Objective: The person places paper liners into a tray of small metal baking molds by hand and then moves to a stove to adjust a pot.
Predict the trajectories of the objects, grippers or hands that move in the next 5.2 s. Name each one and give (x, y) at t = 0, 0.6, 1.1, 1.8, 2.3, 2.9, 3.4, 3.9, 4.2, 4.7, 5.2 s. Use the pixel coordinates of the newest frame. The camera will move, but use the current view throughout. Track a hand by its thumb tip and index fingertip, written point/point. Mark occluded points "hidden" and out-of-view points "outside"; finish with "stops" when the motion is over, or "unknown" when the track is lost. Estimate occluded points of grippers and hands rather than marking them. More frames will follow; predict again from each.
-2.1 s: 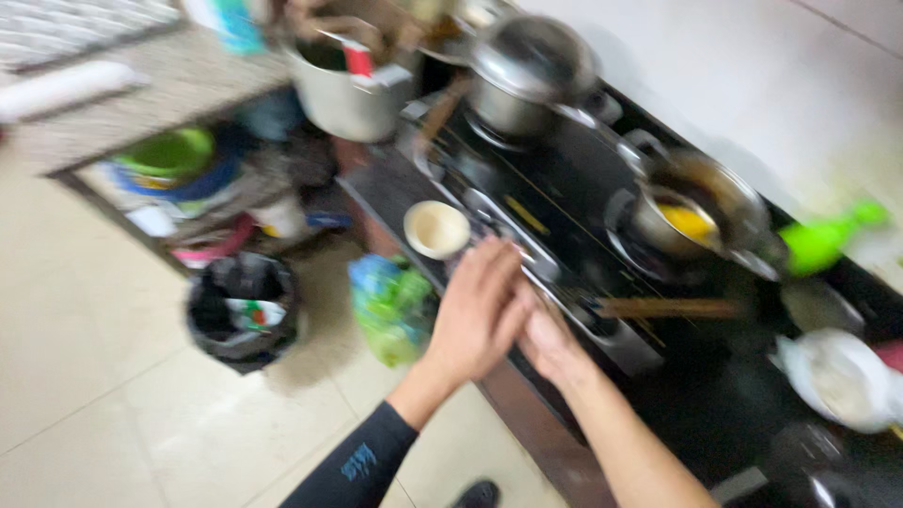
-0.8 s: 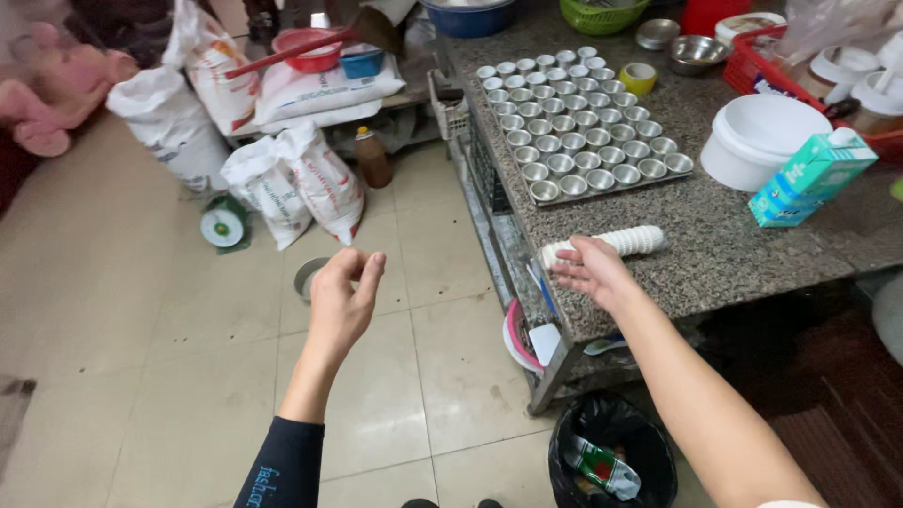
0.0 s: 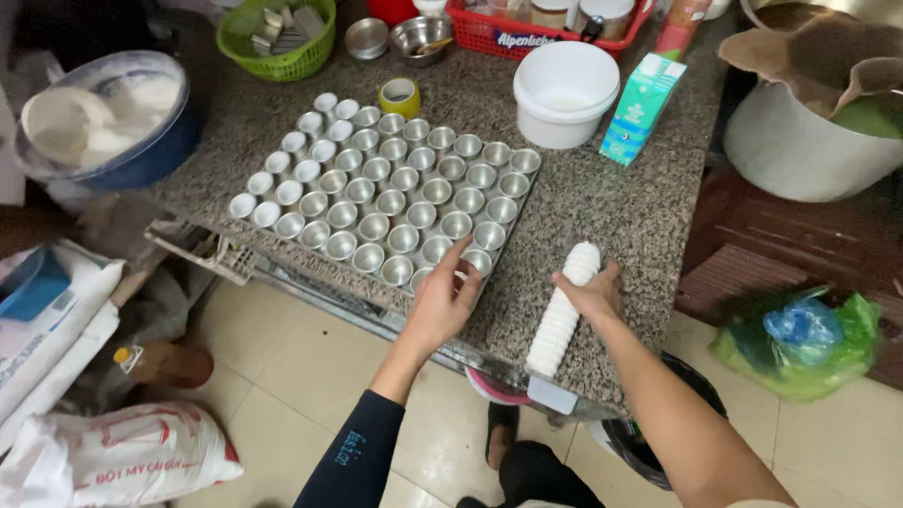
long sleeve of white paper liners: (563, 309) (599, 256) (608, 252) (628, 258) (629, 282) (595, 281) (589, 273) (571, 255) stops
small stack of white paper liners: hidden hidden (574, 210) (589, 205) (564, 197) (536, 188) (513, 182) (460, 171) (419, 170) (352, 147) (382, 142)
left hand: (477, 280)/(469, 241) (573, 190)/(561, 177) (584, 188)/(589, 184) (595, 219)/(627, 175) (571, 229)/(592, 197) (538, 196)/(533, 169) (515, 189)/(513, 167) (450, 195)/(441, 163) (418, 183)/(418, 182) (352, 158)/(347, 151) (330, 129)/(334, 124)
right hand: (555, 279)/(617, 261) (605, 219)/(590, 197) (636, 209)/(602, 212) (601, 232)/(596, 233) (587, 248)/(588, 247) (579, 238)/(627, 228) (584, 195)/(583, 198) (482, 165)/(462, 162) (434, 170)/(423, 164) (367, 148)/(363, 141) (387, 136)/(395, 135)

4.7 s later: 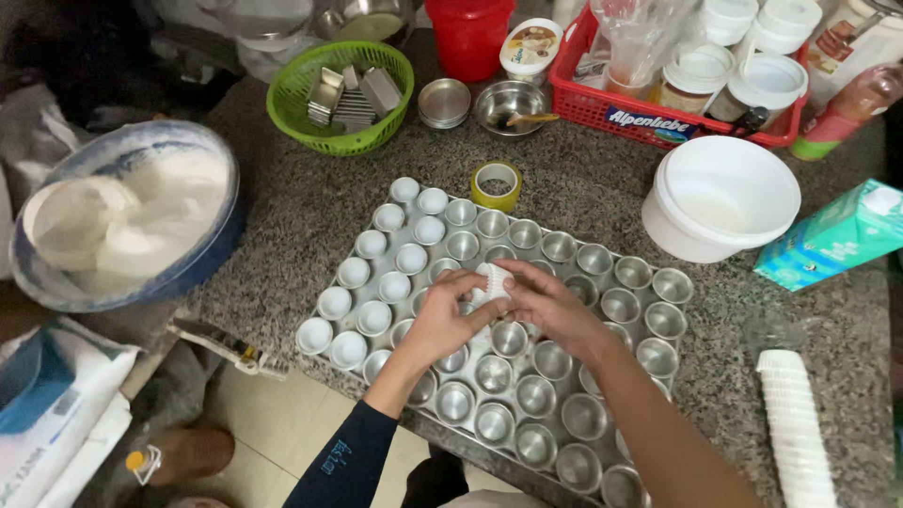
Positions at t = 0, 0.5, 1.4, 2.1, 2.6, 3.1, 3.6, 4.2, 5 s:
small stack of white paper liners: (491, 284) (501, 250) (520, 247) (502, 236) (498, 238) (510, 248) (538, 257) (525, 245) (493, 248)
white paper liner: hidden (444, 225) (462, 215) stops
left hand: (502, 310)/(490, 294) (439, 238)/(442, 230) (447, 223)/(460, 219) (495, 246)/(499, 242) (492, 252)/(496, 248) (490, 249)/(494, 246) (474, 240)/(485, 236) (504, 248)/(510, 238) (483, 264)/(481, 258)
right hand: (511, 285)/(495, 266) (514, 248)/(514, 238) (535, 244)/(530, 239) (513, 237)/(509, 225) (500, 238)/(498, 224) (508, 244)/(508, 231) (544, 247)/(541, 242) (527, 240)/(524, 230) (485, 251)/(486, 234)

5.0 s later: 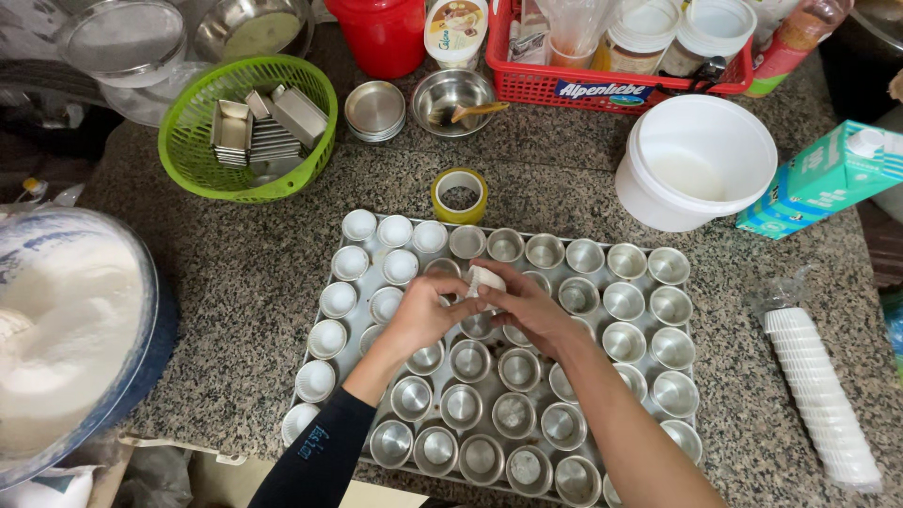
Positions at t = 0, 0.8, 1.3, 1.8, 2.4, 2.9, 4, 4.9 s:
small stack of white paper liners: (487, 282) (513, 285) (496, 286) (475, 298) (484, 303) (487, 308) (444, 347) (447, 360)
white paper liner: (476, 281) (443, 271) stops
white paper liner: hidden hidden hidden (465, 299) (426, 308) (428, 310) (429, 327) (429, 327)
left hand: (482, 306)/(477, 298) (429, 301)/(440, 293) (478, 303)/(481, 286) (470, 322)/(466, 311) (419, 341)/(427, 334) (421, 336)/(432, 329) (439, 375)/(437, 368) (445, 392)/(443, 379)
right hand: (480, 291)/(472, 264) (515, 281)/(508, 265) (493, 285)/(484, 266) (471, 304)/(463, 282) (486, 302)/(482, 282) (486, 306)/(481, 288) (437, 360)/(430, 327) (441, 376)/(430, 340)

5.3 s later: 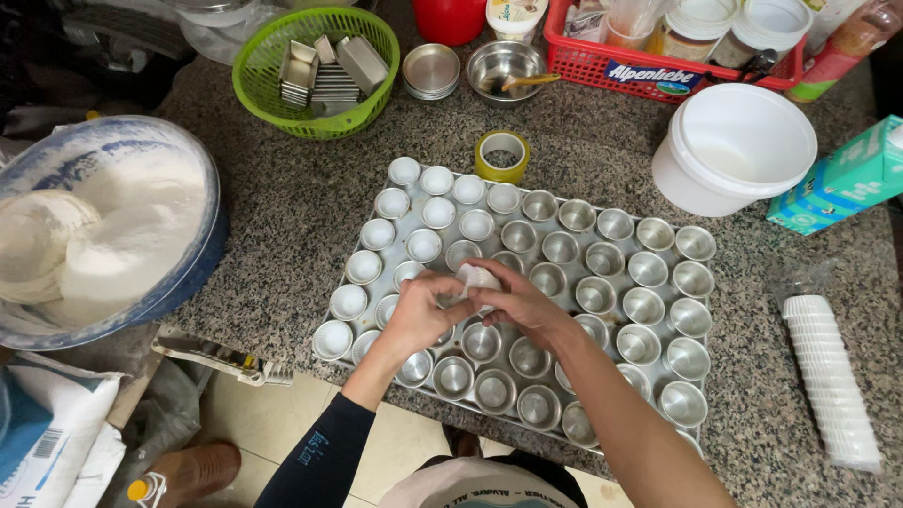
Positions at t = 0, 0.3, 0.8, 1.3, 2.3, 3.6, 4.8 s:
small stack of white paper liners: (483, 284) (496, 281) (511, 283) (494, 282) (485, 293) (446, 316) (471, 315)
white paper liner: (471, 281) (442, 273) (451, 287) stops
white paper liner: hidden hidden hidden hidden hidden (436, 314) (412, 351)
left hand: (473, 305)/(472, 296) (444, 296)/(445, 287) (441, 314)/(446, 308) (471, 299)/(477, 281) (435, 332)/(437, 326) (442, 333)/(444, 329) (416, 377)/(417, 366)
right hand: (473, 292)/(463, 266) (496, 275)/(492, 258) (516, 273)/(509, 262) (503, 277)/(494, 263) (492, 291)/(480, 272) (455, 320)/(439, 297) (484, 313)/(471, 296)

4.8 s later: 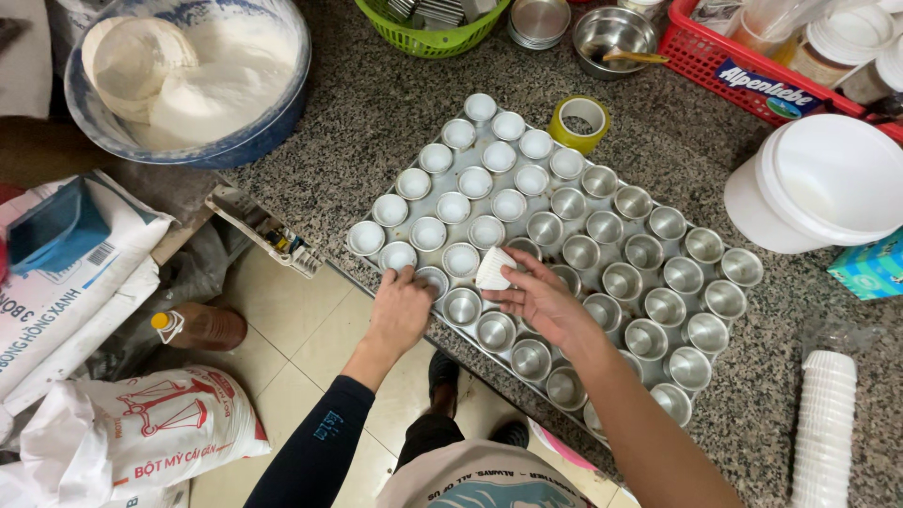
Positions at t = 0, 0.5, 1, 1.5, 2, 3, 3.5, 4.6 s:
small stack of white paper liners: (494, 268) (497, 265) (504, 279) (526, 281) (528, 291) (554, 288) (554, 289) (568, 287)
white paper liner: hidden hidden (479, 269) (462, 307) hidden hidden hidden hidden
white paper liner: hidden hidden hidden hidden hidden hidden (544, 283) (496, 290)
left hand: (424, 307)/(429, 298) (495, 281)/(496, 280) (484, 289)/(482, 285) (451, 338)/(456, 328) (485, 319)/(498, 298) (545, 307)/(548, 299) (545, 308)/(539, 302) (485, 313)/(489, 307)
right hand: (507, 270)/(500, 252) (507, 271)/(494, 250) (511, 276)/(503, 257) (536, 277)/(528, 264) (539, 291)/(528, 270) (555, 297)/(545, 269) (552, 295)/(544, 268) (578, 285)/(573, 270)

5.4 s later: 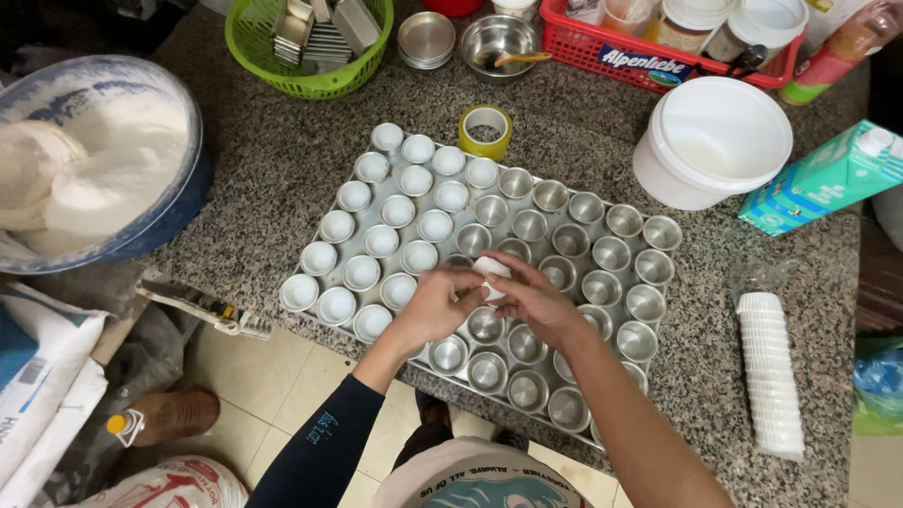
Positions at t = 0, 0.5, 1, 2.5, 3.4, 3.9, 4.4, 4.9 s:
small stack of white paper liners: (491, 275) (488, 269) (516, 267) (533, 260) (538, 247) (534, 237) (551, 236) (553, 236)
white paper liner: hidden (472, 257) (456, 275) stops
white paper liner: hidden hidden hidden hidden hidden (522, 228) (493, 205) (487, 212)
left hand: (486, 294)/(490, 286) (473, 277)/(473, 270) (443, 303)/(453, 291) (473, 255)/(475, 254) (519, 254)/(527, 239) (526, 251)/(521, 245) (483, 228)/(486, 226) (479, 227)/(482, 227)
right hand: (492, 279)/(483, 255) (485, 269)/(483, 249) (520, 264)/(518, 248) (535, 256)/(528, 240) (541, 246)/(531, 232) (535, 235)/(526, 219) (560, 230)/(553, 219) (562, 229)/(556, 220)

